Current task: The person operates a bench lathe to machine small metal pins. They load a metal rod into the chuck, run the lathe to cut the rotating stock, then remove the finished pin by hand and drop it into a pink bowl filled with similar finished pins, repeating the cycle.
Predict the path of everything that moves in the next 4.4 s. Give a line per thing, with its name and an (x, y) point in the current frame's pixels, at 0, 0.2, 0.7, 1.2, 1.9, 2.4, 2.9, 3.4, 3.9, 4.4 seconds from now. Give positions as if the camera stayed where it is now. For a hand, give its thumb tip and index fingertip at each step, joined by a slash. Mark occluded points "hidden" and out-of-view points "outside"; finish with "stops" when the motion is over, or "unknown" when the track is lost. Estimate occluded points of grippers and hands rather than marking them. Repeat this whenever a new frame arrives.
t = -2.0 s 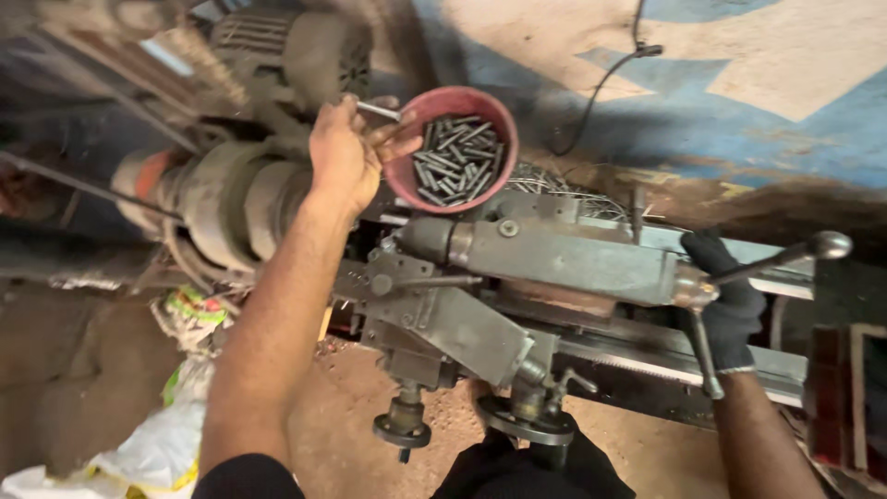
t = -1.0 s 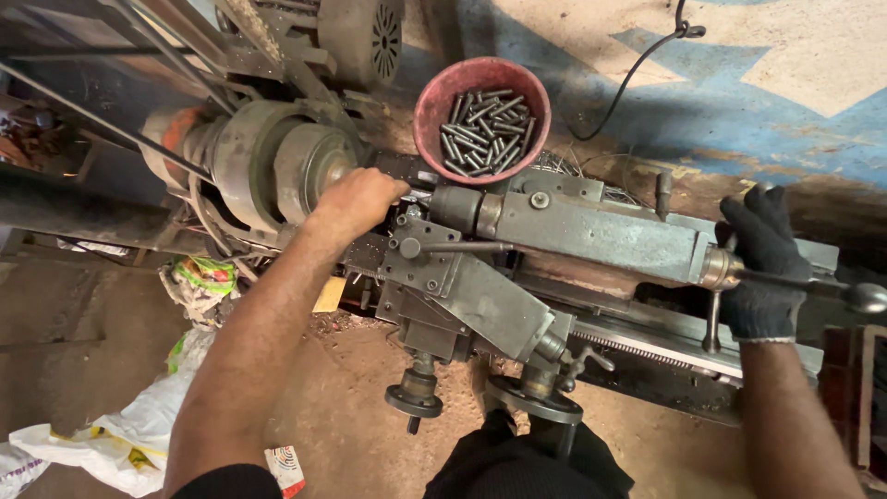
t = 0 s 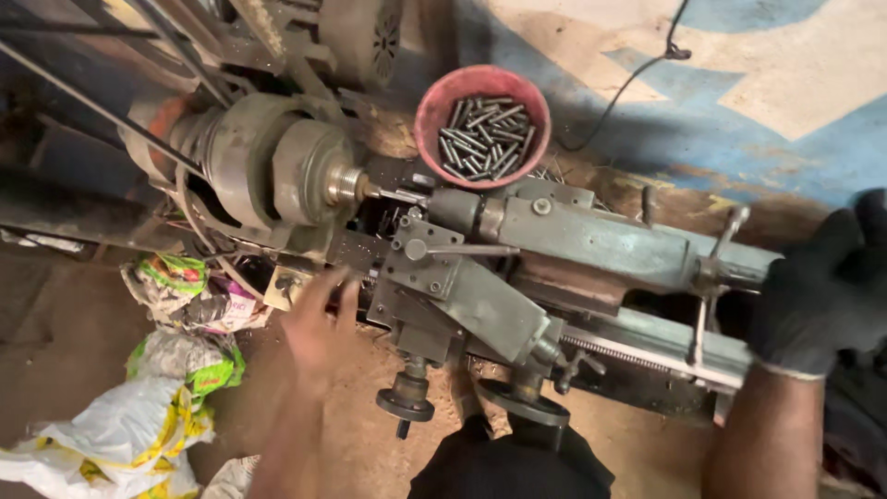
left hand: (350, 287)/(341, 273) (369, 369)/(355, 361) (406, 408)/(373, 380) (415, 396)/(407, 369) (432, 417)/(381, 382) (431, 401)/(382, 379) (344, 379)/(380, 378) (361, 243)/(344, 235) (482, 123)/(479, 109) (457, 100)/(450, 96)
right hand: (835, 224)/(832, 220) (828, 213)/(834, 201) (837, 206)/(832, 202) (837, 203)/(833, 198) (825, 208)/(824, 205) (823, 201)/(824, 204) (723, 294)/(743, 288) (707, 226)/(757, 204) (726, 245)/(760, 201) (707, 262)/(713, 223)

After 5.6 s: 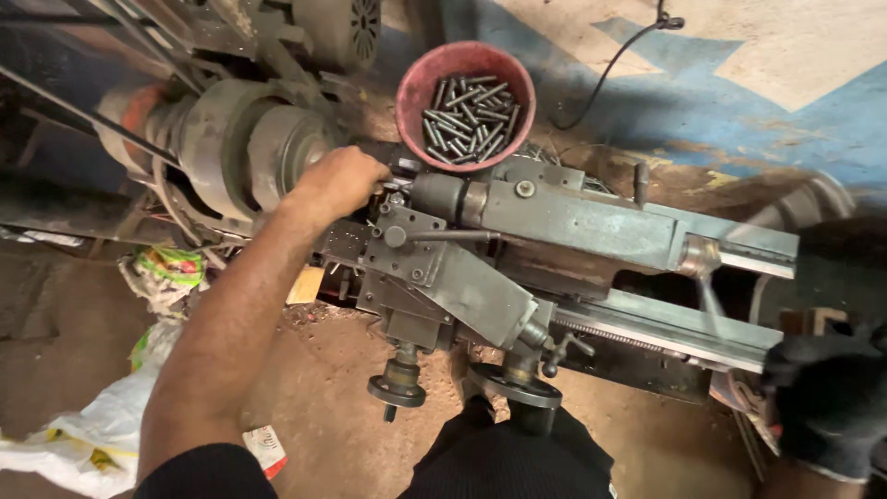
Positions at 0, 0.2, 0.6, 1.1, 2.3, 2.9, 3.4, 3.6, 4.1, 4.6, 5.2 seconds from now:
spoked tailstock handwheel: (704, 258) (703, 255) (712, 256) (723, 244) (719, 247) (722, 249) (717, 250) (711, 249) (714, 253) (707, 257) (697, 261)
left hand: (372, 187)/(380, 182) (374, 186)/(382, 155) (339, 332)/(338, 327) (441, 398)/(438, 395) (438, 400)/(371, 365) (440, 400)/(375, 368) (378, 370)/(412, 385) (343, 390)/(380, 390) (317, 356)/(330, 359) (421, 140)/(425, 121) (436, 134)/(437, 125)
right hand: (748, 332)/(782, 342) (777, 337)/(772, 317) (817, 227)/(829, 215) (827, 210)/(815, 217) (834, 218)/(819, 220) (851, 226)/(808, 236) (832, 214)/(813, 214) (765, 291)/(776, 275) (762, 160)/(795, 137) (698, 248)/(721, 203) (676, 252)/(692, 211)

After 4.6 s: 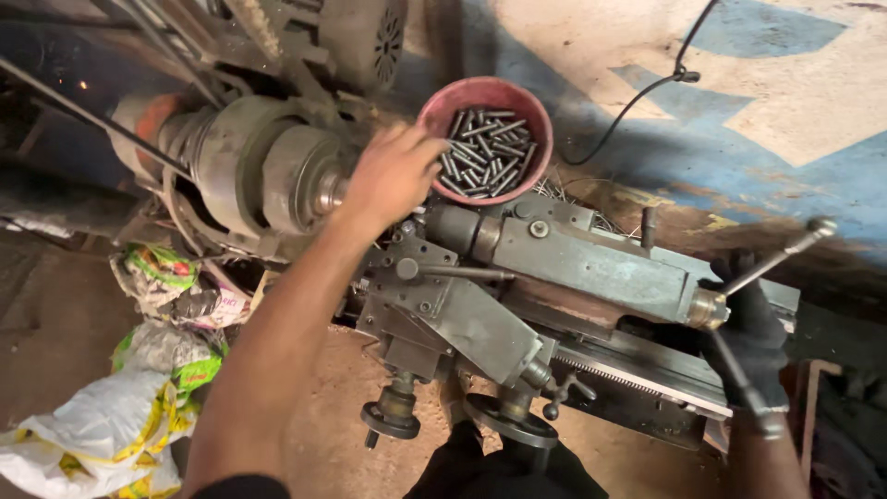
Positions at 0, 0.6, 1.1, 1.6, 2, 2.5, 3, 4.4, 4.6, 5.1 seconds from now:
spoked tailstock handwheel: (711, 308) (701, 312) (700, 311) (705, 309) (704, 305) (703, 304) (705, 303) (725, 295) (724, 299) (720, 293)
small steel pin: hidden hidden (454, 150) (361, 145) (391, 168) (406, 206) (407, 208) (392, 208) stops
left hand: (436, 170)/(442, 152) (449, 162)/(450, 153) (431, 143)/(424, 134) (361, 155)/(372, 151) (394, 179)/(395, 168) (376, 208)/(387, 206) (384, 205)/(386, 206) (419, 404)/(411, 400) (375, 417)/(402, 402) (408, 425)/(395, 398)
right hand: (702, 297)/(727, 255) (681, 300)/(699, 261) (678, 304)/(702, 264) (682, 301)/(701, 269) (684, 299)/(703, 268) (682, 301)/(700, 269) (769, 344)/(779, 327) (858, 216)/(839, 220) (855, 218)/(833, 226) (838, 221)/(817, 237)

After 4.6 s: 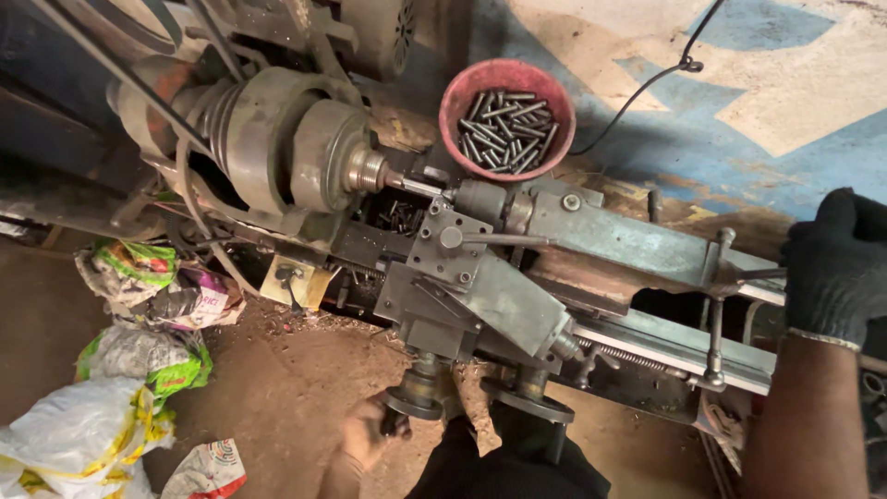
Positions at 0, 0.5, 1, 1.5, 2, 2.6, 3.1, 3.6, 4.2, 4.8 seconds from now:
spoked tailstock handwheel: (722, 276) (717, 271) (711, 268) (717, 277) (705, 262) (709, 277) (699, 288) (698, 284) stops
small steel pin: hidden hidden hidden hidden hidden hidden hidden (429, 173) (422, 189) (423, 191)
left hand: (388, 404)/(412, 389) (422, 410)/(405, 386) (435, 412)/(384, 387) (395, 400)/(396, 400) (345, 371)/(360, 381) (447, 168)/(445, 153) (489, 108)/(492, 107) (416, 176)/(427, 163) (392, 192)/(413, 183) (387, 199)/(405, 193)
right hand: (840, 196)/(819, 205) (823, 201)/(804, 216) (803, 196)/(800, 193) (729, 310)/(737, 295) (670, 268)/(688, 269) (683, 265)/(702, 227) (679, 275)/(693, 241) (674, 281)/(686, 250) (692, 269)/(697, 242) (774, 353)/(765, 348)

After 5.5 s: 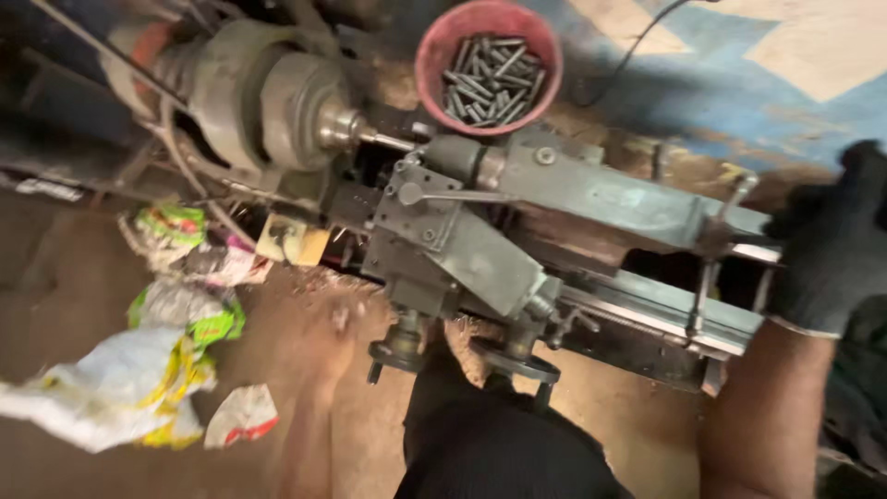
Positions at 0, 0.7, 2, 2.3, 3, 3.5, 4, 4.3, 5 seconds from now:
small steel pin: hidden hidden hidden hidden hidden hidden (426, 122) (404, 139) (407, 142)
left hand: (357, 309)/(343, 315) (391, 352)/(399, 330) (385, 332)/(374, 324) (345, 339)/(363, 337) (375, 179)/(358, 174) (518, 74)/(511, 60) (424, 116)/(439, 100) (383, 143)/(398, 135) (386, 139)/(398, 134)
right hand: (853, 172)/(825, 172) (857, 169)/(835, 158) (862, 178)/(840, 156) (689, 270)/(697, 264) (734, 180)/(822, 126) (748, 194)/(803, 146) (723, 198)/(764, 154) (710, 202)/(752, 153) (766, 204)/(772, 171)

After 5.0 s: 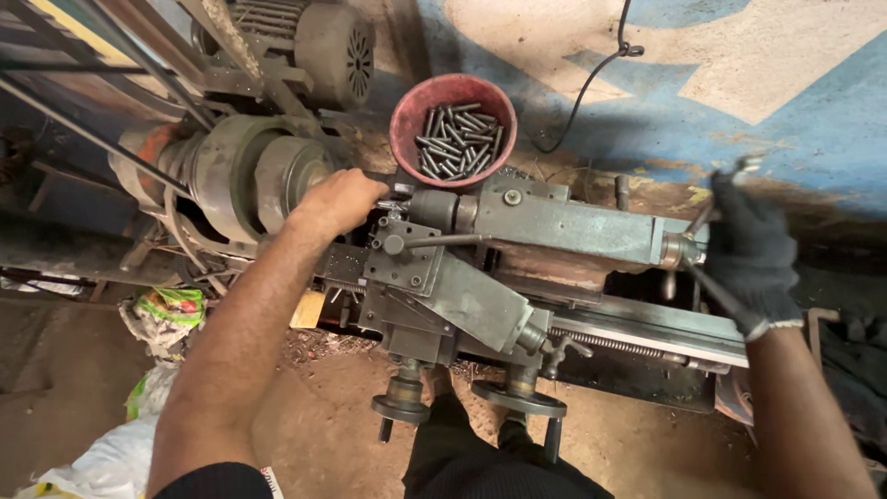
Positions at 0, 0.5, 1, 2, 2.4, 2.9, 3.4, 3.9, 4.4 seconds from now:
left hand: (370, 204)/(380, 198) (374, 199)/(382, 185) (357, 368)/(348, 365) (385, 400)/(400, 397) (428, 416)/(380, 389) (360, 393)/(392, 387) (347, 387)/(378, 391) (346, 257)/(329, 253) (510, 135)/(504, 128)
right hand: (721, 220)/(718, 191) (755, 343)/(758, 331) (799, 158)/(793, 137) (776, 170)/(770, 151) (774, 170)/(763, 155) (769, 167)/(771, 145) (651, 273)/(661, 285) (696, 221)/(725, 180) (664, 250)/(673, 213)

